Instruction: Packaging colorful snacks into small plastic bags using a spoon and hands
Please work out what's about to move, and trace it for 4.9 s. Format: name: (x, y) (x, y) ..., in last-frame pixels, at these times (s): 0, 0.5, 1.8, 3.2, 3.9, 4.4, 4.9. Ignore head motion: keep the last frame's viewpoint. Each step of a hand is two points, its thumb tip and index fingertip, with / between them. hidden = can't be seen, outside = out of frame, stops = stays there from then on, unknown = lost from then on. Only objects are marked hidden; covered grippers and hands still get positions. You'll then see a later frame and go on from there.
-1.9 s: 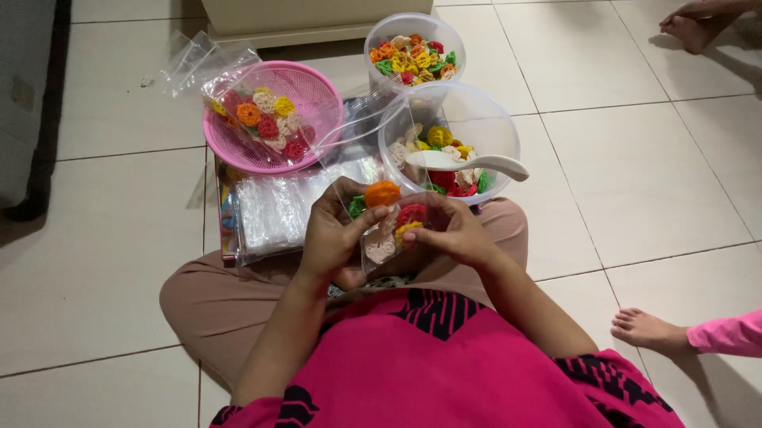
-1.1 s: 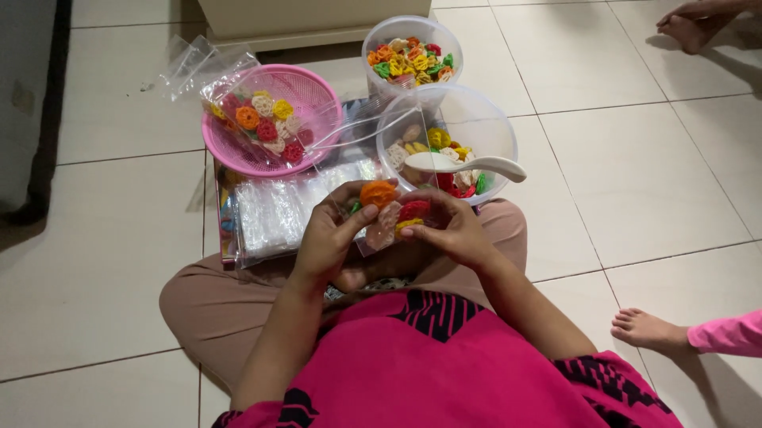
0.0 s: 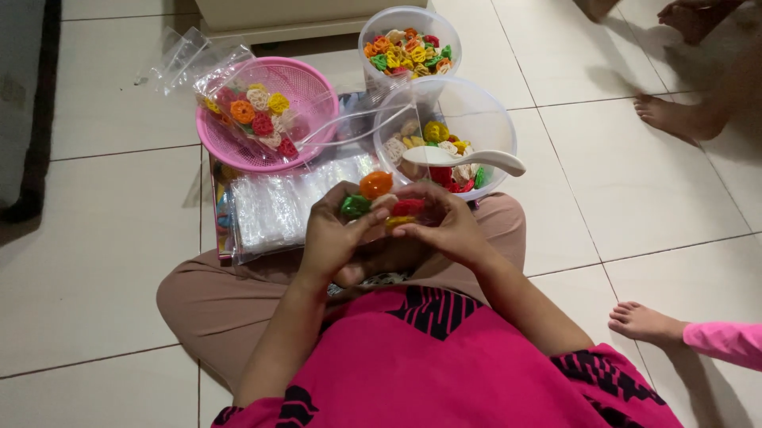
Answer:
clear plastic bag of colorful snacks: (379, 182) (375, 179) (360, 200) (339, 226) stops
white plastic spoon: (458, 158) (458, 158) (458, 158) (476, 120) (462, 126) (463, 128) (455, 126)
left hand: (392, 215)/(378, 198) (387, 215)/(371, 199) (375, 243)/(364, 193) (352, 246)/(350, 166) (347, 240)/(346, 161) (349, 242)/(350, 162) (354, 243)/(356, 163)
right hand: (387, 235)/(390, 194) (395, 222)/(391, 195) (394, 238)/(391, 223) (496, 123)/(491, 128) (490, 130)/(488, 130) (483, 129)/(477, 132) (476, 127)/(474, 128)

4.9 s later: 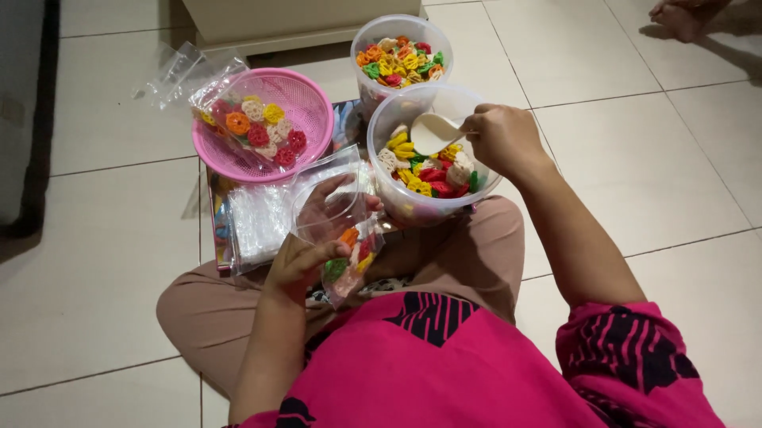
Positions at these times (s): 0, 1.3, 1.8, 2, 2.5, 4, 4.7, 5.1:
clear plastic bag of colorful snacks: (341, 238) (338, 238) (351, 232) (360, 235) (359, 243) (391, 238) (360, 226) (326, 213)
white plastic spoon: (450, 133) (432, 141) (453, 129) (443, 138) (443, 130) (435, 160) (442, 133) (442, 134)
left hand: (351, 256)/(351, 176) (353, 254)/(351, 178) (379, 243)/(364, 179) (384, 247)/(373, 185) (382, 248)/(381, 191) (396, 269)/(389, 197) (384, 248)/(354, 178) (322, 220)/(309, 154)
right hand: (471, 135)/(469, 135) (454, 145)/(454, 139) (478, 137)/(478, 131) (475, 143)/(473, 140) (473, 141)/(472, 139) (440, 185)/(428, 176) (457, 138)/(459, 135) (467, 124)/(465, 128)

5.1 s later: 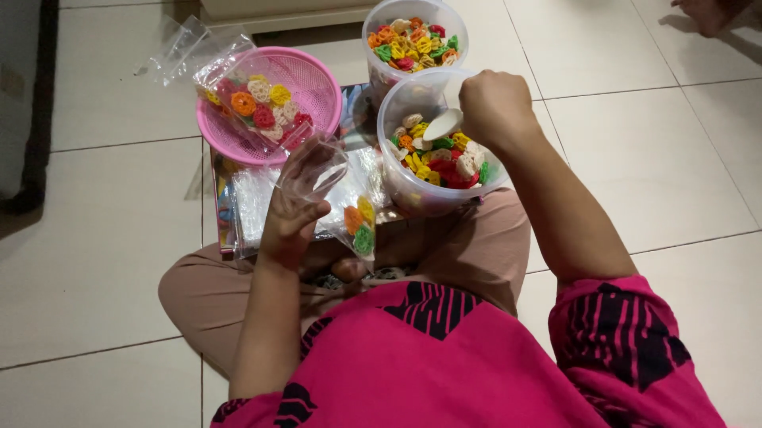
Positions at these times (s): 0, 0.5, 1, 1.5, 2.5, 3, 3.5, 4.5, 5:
clear plastic bag of colorful snacks: (333, 200) (332, 218) (332, 214) (342, 219) (339, 221) (343, 221) (355, 207) stops
white plastic spoon: (452, 121) (472, 132) (458, 128) (433, 124) (461, 118) (442, 128) (460, 130) (466, 160) (457, 161)
left hand: (330, 207)/(318, 137) (269, 203)/(301, 141) (311, 229)/(319, 147) (322, 228)/(334, 152) (321, 242)/(334, 153) (326, 244)/(338, 153) (379, 223)/(353, 156) (384, 226)/(360, 157) (383, 227)/(361, 158)
right hand: (480, 112)/(477, 116) (505, 124)/(484, 124) (485, 122)/(479, 123) (441, 122)/(457, 120) (489, 126)/(479, 123) (467, 133)/(459, 130) (498, 142)/(488, 132) (490, 160)/(486, 159) (482, 162)/(478, 161)

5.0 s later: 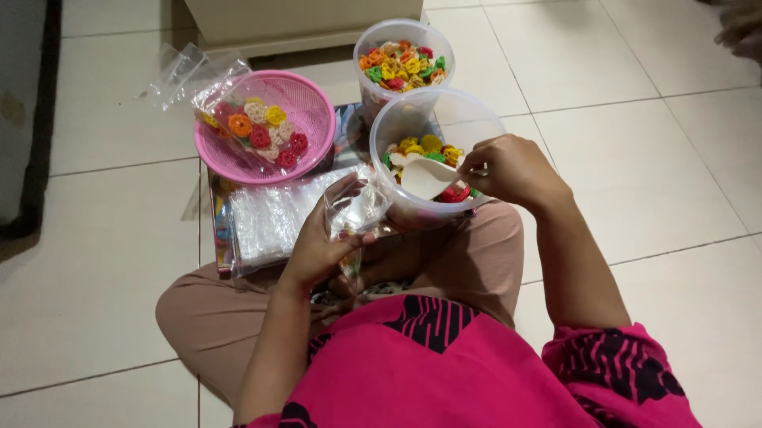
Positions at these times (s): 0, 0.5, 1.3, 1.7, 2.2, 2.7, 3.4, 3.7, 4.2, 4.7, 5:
clear plastic bag of colorful snacks: (355, 220) (350, 220) (349, 226) (350, 227) (355, 227) (357, 224) (365, 238) (379, 206) (380, 196) (374, 195) (374, 193)
white plastic spoon: (448, 176) (447, 171) (461, 175) (443, 179) (463, 154) (450, 139) (438, 167) stops
left hand: (378, 242)/(354, 175) (372, 240)/(348, 174) (375, 239)/(351, 176) (377, 239)/(352, 176) (378, 237)/(354, 176) (381, 234)/(358, 173) (307, 258)/(369, 151) (359, 245)/(364, 171) (396, 250)/(384, 215) (396, 253)/(378, 217) (388, 238)/(373, 220)
right hand: (472, 176)/(468, 176) (468, 175)/(467, 168) (485, 180)/(483, 172) (461, 182)/(460, 178) (488, 163)/(484, 153) (475, 155)/(474, 147) (409, 293)/(379, 229) (407, 247)/(403, 210) (405, 238)/(406, 203) (393, 244)/(397, 220) (393, 248)/(399, 225)

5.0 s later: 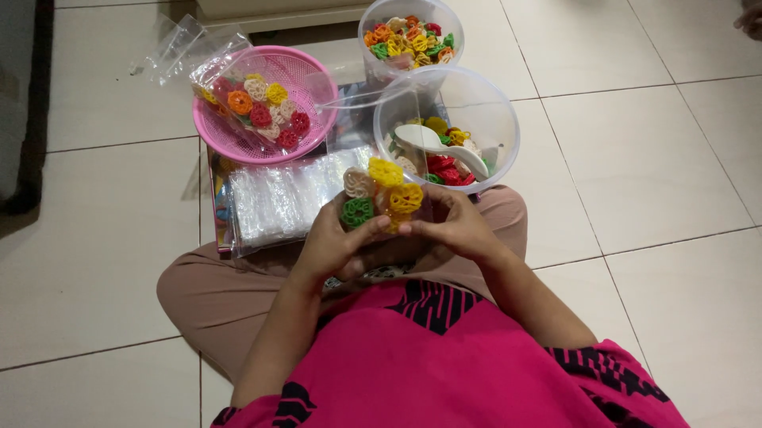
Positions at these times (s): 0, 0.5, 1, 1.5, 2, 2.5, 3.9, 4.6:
clear plastic bag of colorful snacks: (375, 174) (376, 176) (374, 178) (374, 177) (380, 184) (391, 192) (375, 188) (368, 185)
left hand: (389, 220)/(374, 201) (385, 219)/(375, 204) (382, 219)/(372, 205) (387, 219)/(372, 204) (383, 213)/(376, 207) (389, 221)/(386, 214) (370, 194)/(363, 188) (382, 209)/(366, 179)
right hand: (394, 230)/(401, 207) (397, 224)/(398, 212) (398, 230)/(399, 204) (402, 233)/(404, 204) (403, 215)/(402, 195) (401, 217)/(407, 200) (395, 223)/(394, 198) (406, 220)/(407, 201)

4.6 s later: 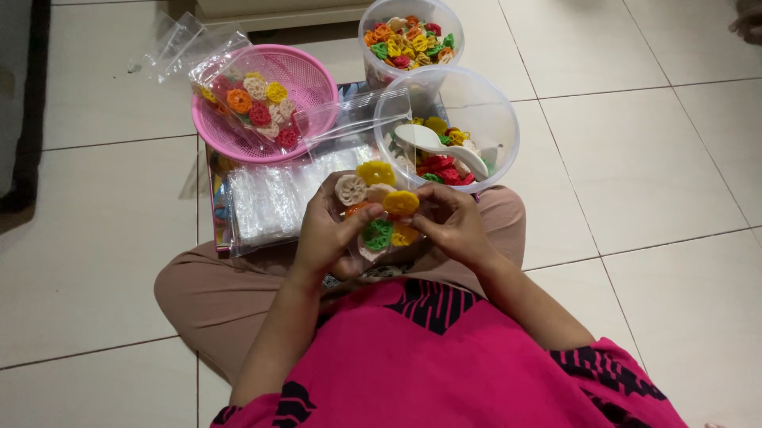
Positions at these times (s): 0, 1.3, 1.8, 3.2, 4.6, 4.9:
right hand: (407, 219)/(409, 201) (410, 204)/(413, 199) (399, 218)/(407, 200) (396, 209)/(401, 188) (402, 208)/(400, 194) (398, 215)/(394, 196)

